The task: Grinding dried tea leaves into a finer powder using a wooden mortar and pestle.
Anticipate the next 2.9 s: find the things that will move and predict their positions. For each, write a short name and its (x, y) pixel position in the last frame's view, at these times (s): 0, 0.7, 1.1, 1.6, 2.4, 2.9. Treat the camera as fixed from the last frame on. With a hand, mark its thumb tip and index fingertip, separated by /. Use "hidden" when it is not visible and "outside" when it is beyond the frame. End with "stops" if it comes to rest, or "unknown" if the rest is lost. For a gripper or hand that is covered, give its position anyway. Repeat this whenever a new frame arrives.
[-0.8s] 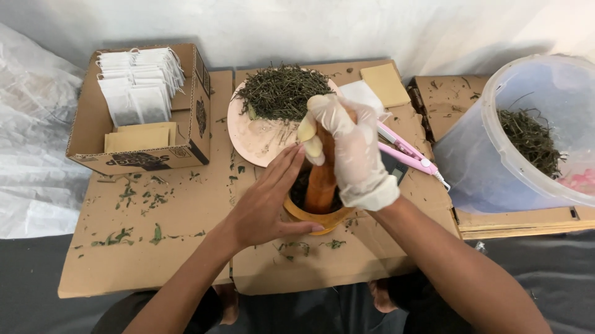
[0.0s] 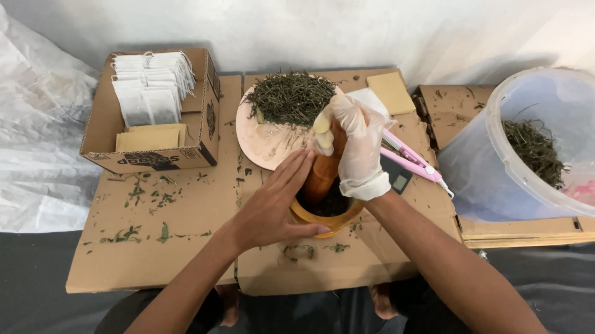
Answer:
wooden pestle: (329, 158) (327, 161) (338, 161) (360, 161) (333, 160) (338, 153)
right hand: (327, 102)/(316, 128) (324, 104)/(313, 131) (309, 123)/(311, 151) (343, 124)/(340, 145) (336, 99)/(321, 127) (328, 104)/(330, 133)

